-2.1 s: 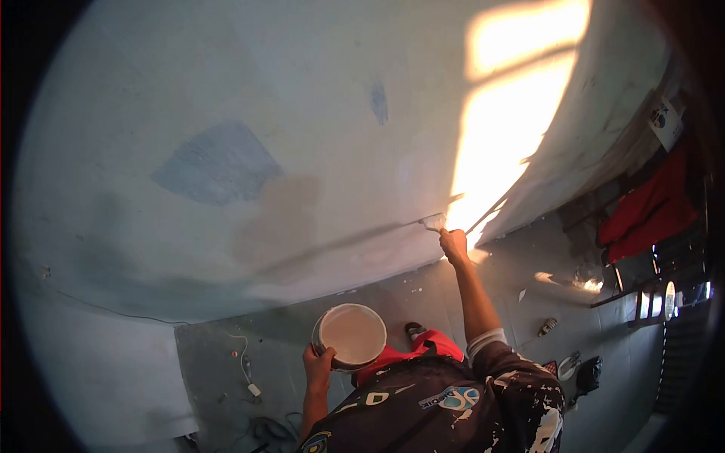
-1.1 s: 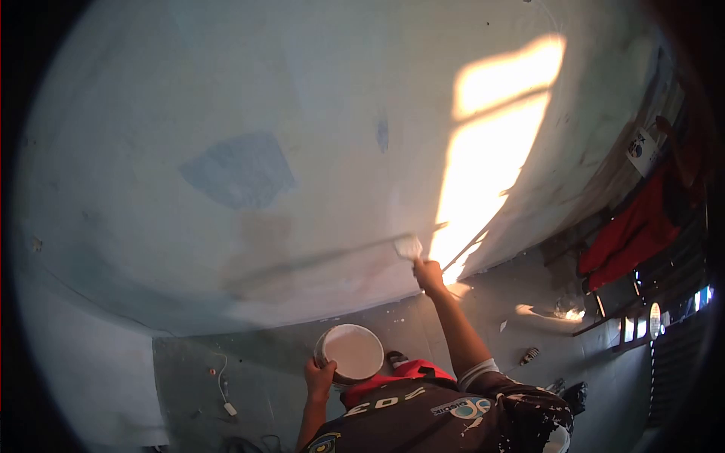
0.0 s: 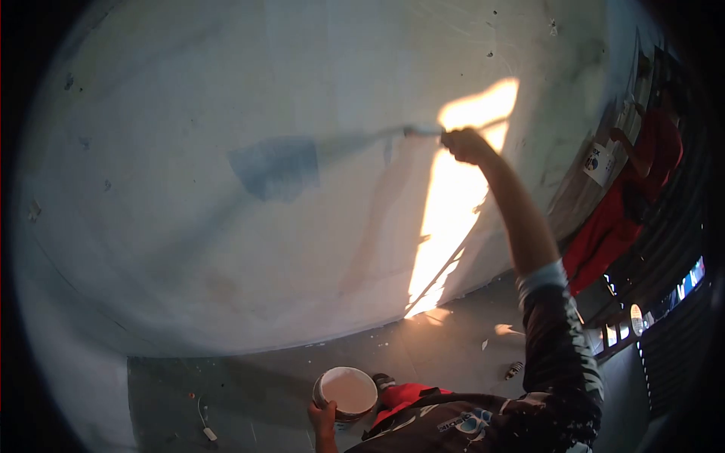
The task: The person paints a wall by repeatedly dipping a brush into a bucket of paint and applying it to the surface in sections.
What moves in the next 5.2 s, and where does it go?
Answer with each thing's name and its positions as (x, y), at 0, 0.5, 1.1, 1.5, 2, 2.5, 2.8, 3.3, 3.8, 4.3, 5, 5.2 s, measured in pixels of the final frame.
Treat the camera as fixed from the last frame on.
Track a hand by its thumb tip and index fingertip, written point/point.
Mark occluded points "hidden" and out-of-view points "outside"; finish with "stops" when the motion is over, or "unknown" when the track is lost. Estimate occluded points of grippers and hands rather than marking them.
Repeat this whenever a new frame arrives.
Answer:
white paint bucket: (346, 394) (351, 386) (363, 386) (365, 370) (375, 361) (375, 367) (371, 365) (367, 367) (365, 361) (368, 353) (361, 358) (360, 359)
wide paintbrush: (427, 134) outside (454, 108) outside (428, 74) (422, 64) (418, 58) outside (448, 76) (439, 119) (415, 256) (391, 288)
left hand: (333, 400)/(324, 396) (337, 395)/(329, 391) (347, 392)/(339, 386) (351, 378)/(340, 373) (359, 366)/(349, 365) (360, 373)/(350, 370) (358, 371)/(347, 370) (354, 371)/(343, 369) (352, 367)/(344, 364) (354, 361)/(345, 357) (350, 370)/(339, 370) (350, 371)/(337, 372)
right hand: (442, 144)/(446, 148) (449, 3)/(447, 11) (474, 118)/(471, 125) outside (450, 64)/(452, 71) outside (436, 69)/(437, 67) outside (458, 88)/(459, 80) (459, 115)/(460, 106) (422, 256)/(422, 252) (406, 288)/(409, 295)

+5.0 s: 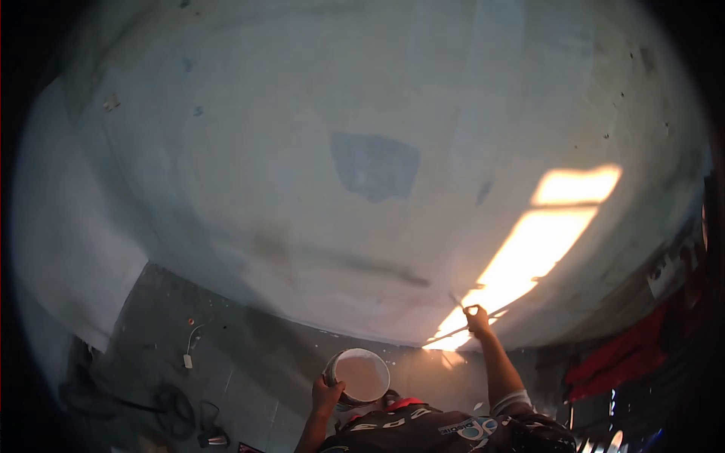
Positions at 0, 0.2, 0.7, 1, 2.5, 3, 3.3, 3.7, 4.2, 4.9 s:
white paint bucket: (359, 376) (357, 376) (338, 405) (337, 413) outside outside outside outside (362, 416) (347, 391)
wide paintbrush: (459, 304) (421, 324) (374, 372) (372, 394) outside outside outside outside (396, 426) (371, 397)
left hand: (342, 382)/(332, 376) (342, 382)/(330, 376) (321, 408)/(313, 400) (322, 417)/(313, 411) outside outside outside outside (345, 418)/(338, 411) (326, 396)/(317, 392)
right hand: (465, 306)/(467, 303) (435, 331)/(434, 339) (394, 379)/(388, 383) (394, 399)/(386, 402) outside outside outside outside (417, 431)/(416, 434) (397, 399)/(397, 405)

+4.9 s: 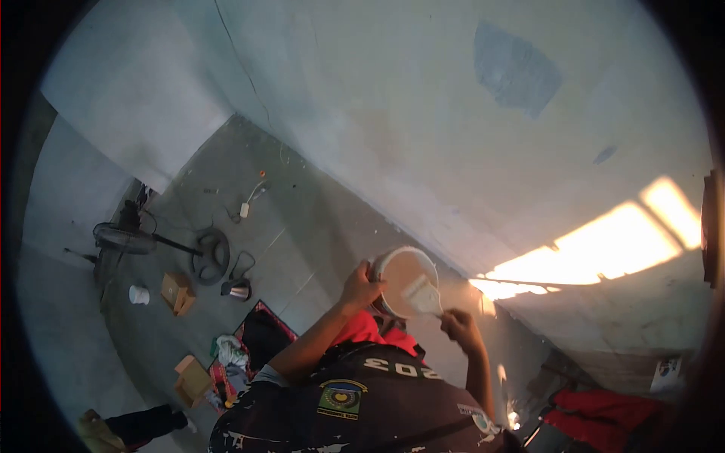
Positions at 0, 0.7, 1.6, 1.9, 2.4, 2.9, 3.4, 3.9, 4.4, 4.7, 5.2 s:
white paint bucket: (404, 282) (289, 248) (232, 179) (231, 154) (238, 131) (241, 136) (234, 131) (238, 133) (229, 139) (225, 134) (222, 131)
wide paintbrush: (424, 298) (308, 252) (242, 178) (241, 135) (277, 36) (274, 1) (301, 74) outside (309, 125) (308, 90) (319, 127)
left hand: (383, 278)/(375, 271) (272, 254)/(269, 250) (218, 182)/(216, 182) (218, 158)/(217, 158) (227, 130)/(231, 129) (231, 134)/(234, 132) (226, 130)/(228, 127) (228, 132)/(232, 130) (217, 138)/(216, 137) (214, 133)/(213, 132) (210, 130)/(208, 130)
right hand: (447, 312)/(442, 319) (325, 250)/(330, 258) (253, 173)/(257, 182) (250, 138)/(250, 146) (273, 48)/(271, 51) (272, 11)/(270, 15) (300, 80)/(295, 82) (266, 16)/(266, 20) (307, 129)/(303, 132) (303, 95)/(300, 101) (314, 131)/(311, 136)

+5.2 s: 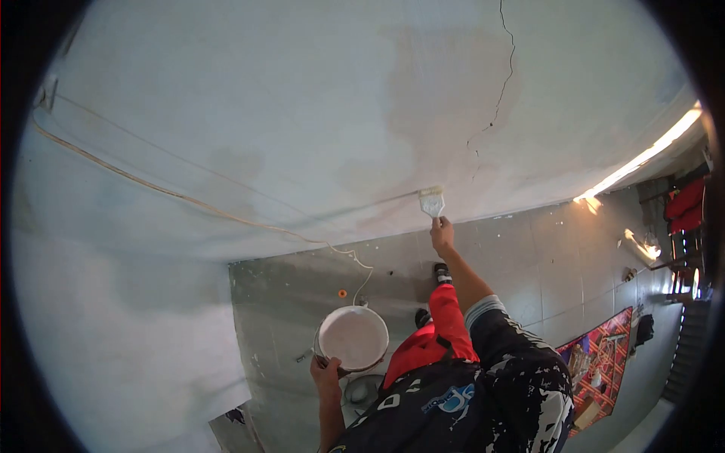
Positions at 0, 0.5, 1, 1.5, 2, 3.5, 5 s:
white paint bucket: (351, 339) (358, 344) (390, 336) (469, 324) (577, 312) (657, 240) (670, 234)
wide paintbrush: (433, 204) (441, 158) (411, 320) (490, 337) (586, 328) (643, 250) (677, 240)
left hand: (337, 356)/(329, 358) (343, 361)/(335, 364) (370, 348)/(365, 337) (448, 332)/(436, 329) (567, 306)/(558, 304) (654, 234)/(649, 226) (670, 236)/(665, 232)
right hand: (435, 213)/(434, 222) (446, 179)/(442, 192) (436, 323)/(442, 320) (510, 341)/(512, 335) (597, 337)/(598, 333) (648, 248)/(645, 248) (682, 242)/(679, 245)

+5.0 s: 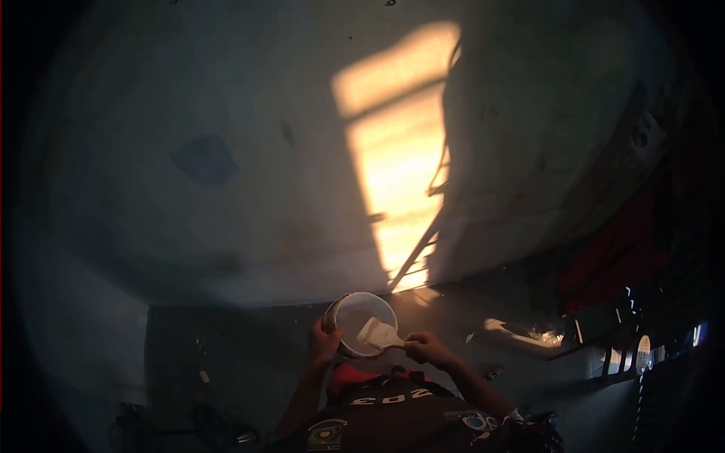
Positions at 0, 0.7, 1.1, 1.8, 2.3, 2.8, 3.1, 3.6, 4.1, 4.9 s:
white paint bucket: (362, 325) (354, 360) (348, 404) (337, 435) (351, 395) (370, 327) (354, 299) (313, 315) (315, 302) (328, 308)
wide paintbrush: (382, 335) (372, 368) (366, 412) (357, 441) (376, 396) (391, 277) (364, 14) outside (342, 30) (378, 150)
left hand: (339, 326)/(335, 320) (333, 365)/(326, 357) (330, 411)/(324, 402) (320, 445)/(313, 436) (333, 405)/(324, 398) (348, 336)/(340, 332) (333, 310)/(330, 307) (296, 321)/(290, 317) (299, 309)/(292, 307) unknown
right hand: (407, 340)/(404, 344) (394, 371)/(395, 375) (388, 415)/(389, 415) (374, 446)/(380, 439) (396, 402)/(399, 399) (420, 294)/(415, 297) (390, 37)/(394, 34) outside (364, 32)/(366, 28) unknown

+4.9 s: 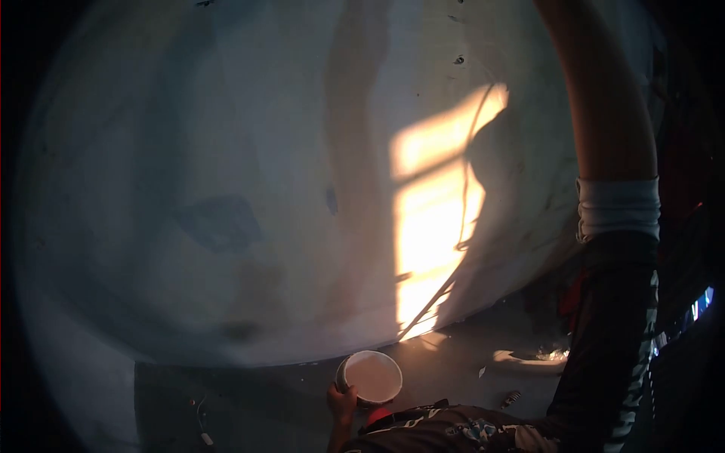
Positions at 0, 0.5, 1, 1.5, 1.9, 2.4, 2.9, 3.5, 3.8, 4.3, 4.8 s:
white paint bucket: (358, 378) (369, 381) (372, 380) (358, 389) (353, 386) (351, 392) (354, 402) (343, 399) (337, 393) (349, 387) (360, 382)
wide paintbrush: (414, 220) (418, 269) (412, 281) (407, 290) (408, 216) (403, 311) (404, 249) (393, 287) (422, 237) (423, 313) (432, 244)

